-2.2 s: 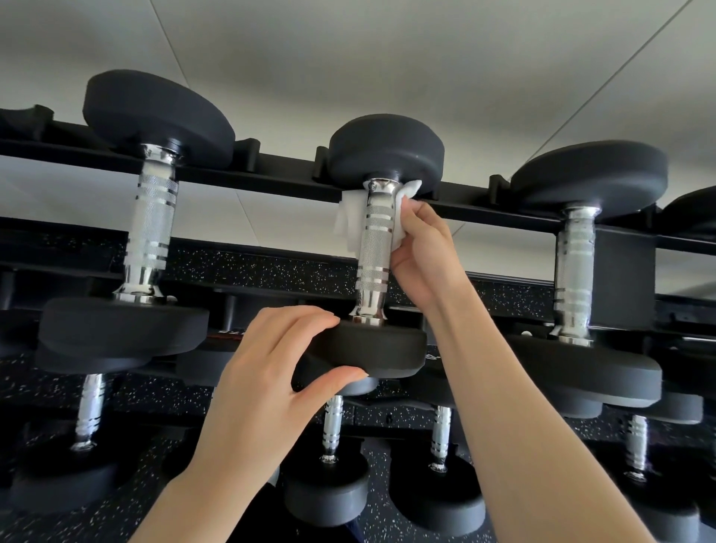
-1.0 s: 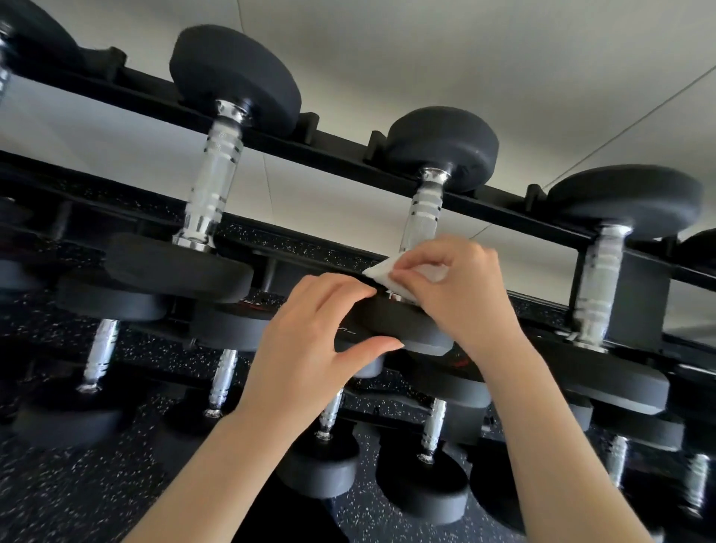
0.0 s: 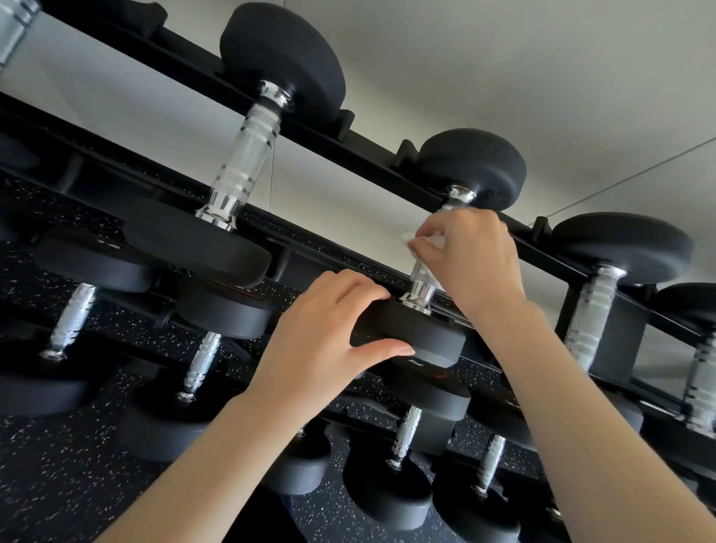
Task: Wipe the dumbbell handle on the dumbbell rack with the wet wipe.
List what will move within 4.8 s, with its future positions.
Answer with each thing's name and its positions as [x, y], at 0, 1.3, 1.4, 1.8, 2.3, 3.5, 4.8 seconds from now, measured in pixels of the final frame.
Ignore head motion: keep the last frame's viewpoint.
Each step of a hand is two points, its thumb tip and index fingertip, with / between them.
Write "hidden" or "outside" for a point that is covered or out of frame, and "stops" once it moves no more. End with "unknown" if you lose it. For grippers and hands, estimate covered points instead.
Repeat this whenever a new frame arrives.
white wet wipe: [425, 242] [509, 320] [547, 334] [685, 393] [628, 281] [590, 369] [597, 365]
left hand: [413, 339]/[384, 298] [478, 355]/[449, 313] [510, 372]/[479, 327] [614, 440]/[578, 377] [618, 431]/[593, 369] [623, 435]/[581, 377] [622, 434]/[583, 376]
right hand: [410, 232]/[416, 229] [522, 300]/[528, 304] [567, 316]/[570, 319] [709, 380]/outside [636, 281]/[635, 280] [586, 372]/[593, 373] [594, 352]/[602, 349]

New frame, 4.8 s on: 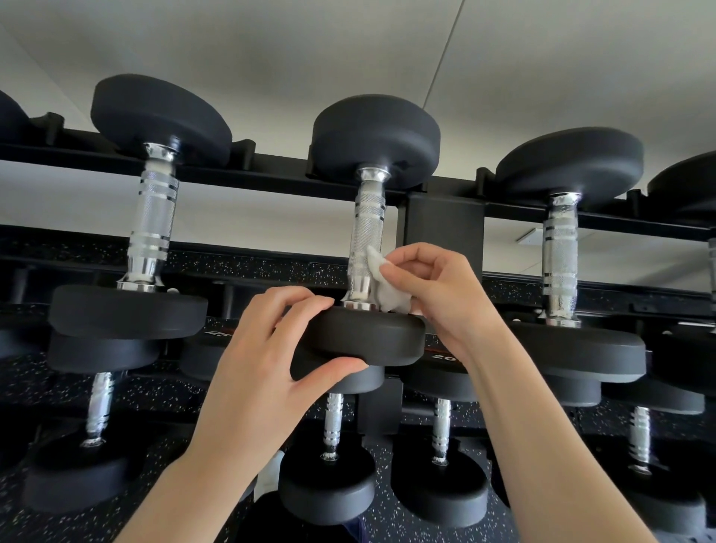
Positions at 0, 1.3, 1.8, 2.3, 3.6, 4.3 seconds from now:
white wet wipe: [386, 284] [391, 201] [387, 222] [384, 280] [344, 282] [351, 274]
right hand: [378, 271]/[384, 265] [389, 195]/[396, 190] [380, 224]/[382, 217] [381, 280]/[381, 270] [327, 278]/[330, 271] [331, 287]/[334, 267]

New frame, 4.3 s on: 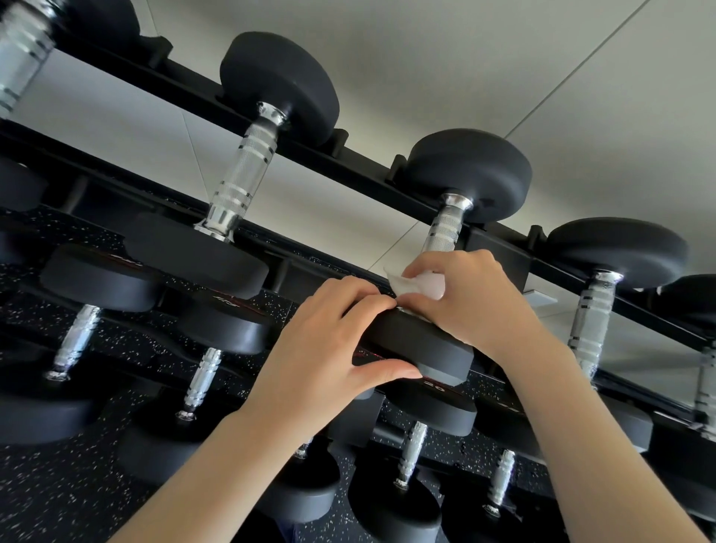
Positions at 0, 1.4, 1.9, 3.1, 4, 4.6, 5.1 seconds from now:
white wet wipe: [416, 286] [462, 209] [540, 287] [613, 277] [610, 380] [609, 353] [616, 288]
left hand: [420, 362]/[390, 306] [421, 359]/[391, 304] [459, 379]/[431, 315] [649, 445]/[595, 386] [638, 446]/[596, 389] [635, 444]/[597, 391] [631, 442]/[590, 389]
right hand: [395, 292]/[399, 274] [461, 206]/[458, 200] [540, 279]/[541, 270] [619, 285]/[621, 275] [596, 381]/[614, 385] [596, 353]/[618, 353] [602, 293]/[614, 292]

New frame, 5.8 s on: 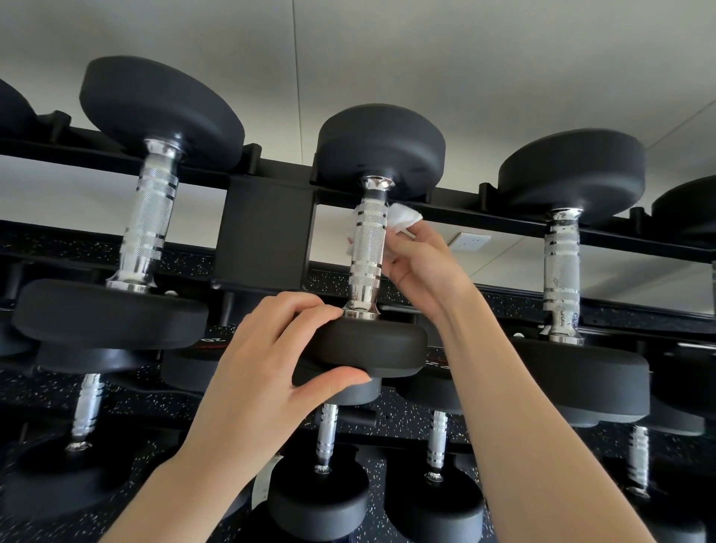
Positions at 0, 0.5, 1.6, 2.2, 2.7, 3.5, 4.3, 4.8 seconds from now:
white wet wipe: [396, 219] [394, 217] [392, 280] [389, 297] [358, 301] [348, 289] [348, 204] [352, 184]
left hand: [364, 367]/[340, 315] [361, 367]/[338, 316] [361, 367]/[338, 316] [364, 366]/[340, 316] [354, 368]/[330, 315] [347, 365]/[320, 319] stops
right hand: [375, 235]/[370, 220] [390, 217]/[372, 219] [380, 281]/[391, 276] [380, 289]/[387, 301] [354, 302]/[339, 302] [329, 301]/[332, 291] [346, 196]/[348, 195] [356, 181]/[361, 180]

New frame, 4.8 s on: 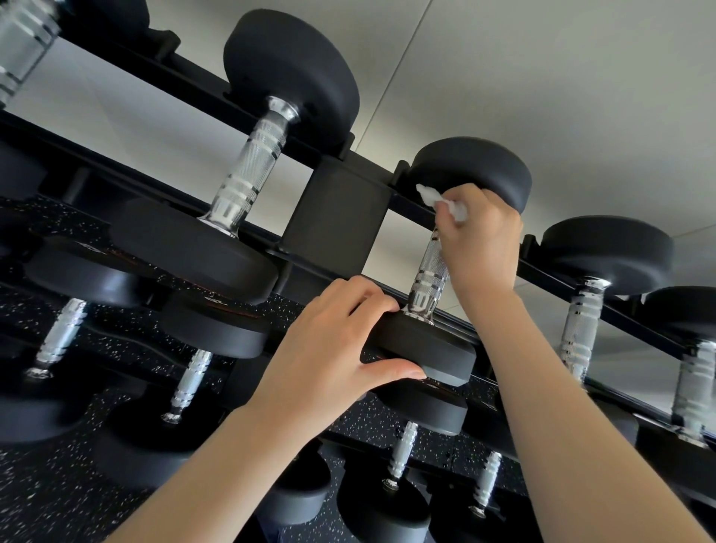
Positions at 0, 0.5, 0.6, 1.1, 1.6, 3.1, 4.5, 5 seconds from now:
white wet wipe: [440, 202] [488, 243] [512, 260] [665, 358] [608, 287] [595, 378] [572, 333] [591, 373]
left hand: [424, 363]/[393, 311] [436, 374]/[406, 311] [459, 384]/[431, 319] [627, 459]/[587, 387] [630, 454]/[598, 382] [625, 457]/[580, 386] [631, 460]/[583, 385] [626, 457]/[583, 386]
right hand: [447, 200]/[448, 200] [493, 231]/[493, 238] [519, 249]/[517, 254] [677, 346]/[672, 349] [612, 292]/[612, 287] [580, 377]/[596, 377] [567, 338]/[554, 323] [580, 375]/[592, 379]

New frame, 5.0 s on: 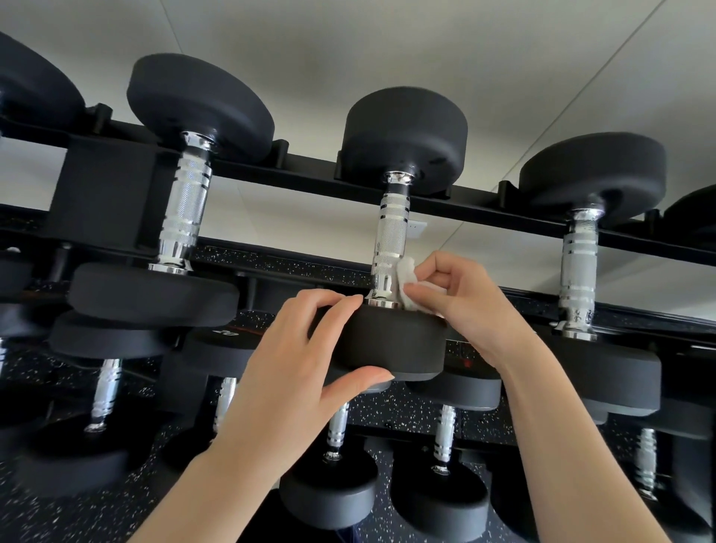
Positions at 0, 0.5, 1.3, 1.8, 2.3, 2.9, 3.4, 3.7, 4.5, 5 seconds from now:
white wet wipe: [409, 282] [370, 280] [372, 269] [374, 208] [382, 186] [446, 255] [670, 283] [611, 225] [574, 288] [605, 327]
left hand: [387, 363]/[359, 296] [382, 369]/[361, 299] [379, 368]/[359, 297] [379, 369]/[358, 296] [379, 367]/[356, 298] [444, 368]/[414, 298] [660, 409]/[599, 339] [656, 397]/[600, 335] [655, 397]/[597, 333] [657, 399]/[594, 337]
right hand: [400, 288]/[408, 289] [360, 285]/[361, 282] [353, 270]/[358, 263] [365, 201]/[366, 195] [378, 184]/[385, 178] [442, 245]/[444, 247] [672, 279]/[668, 276] [620, 226]/[613, 219] [577, 290]/[578, 285] [595, 332]/[610, 329]

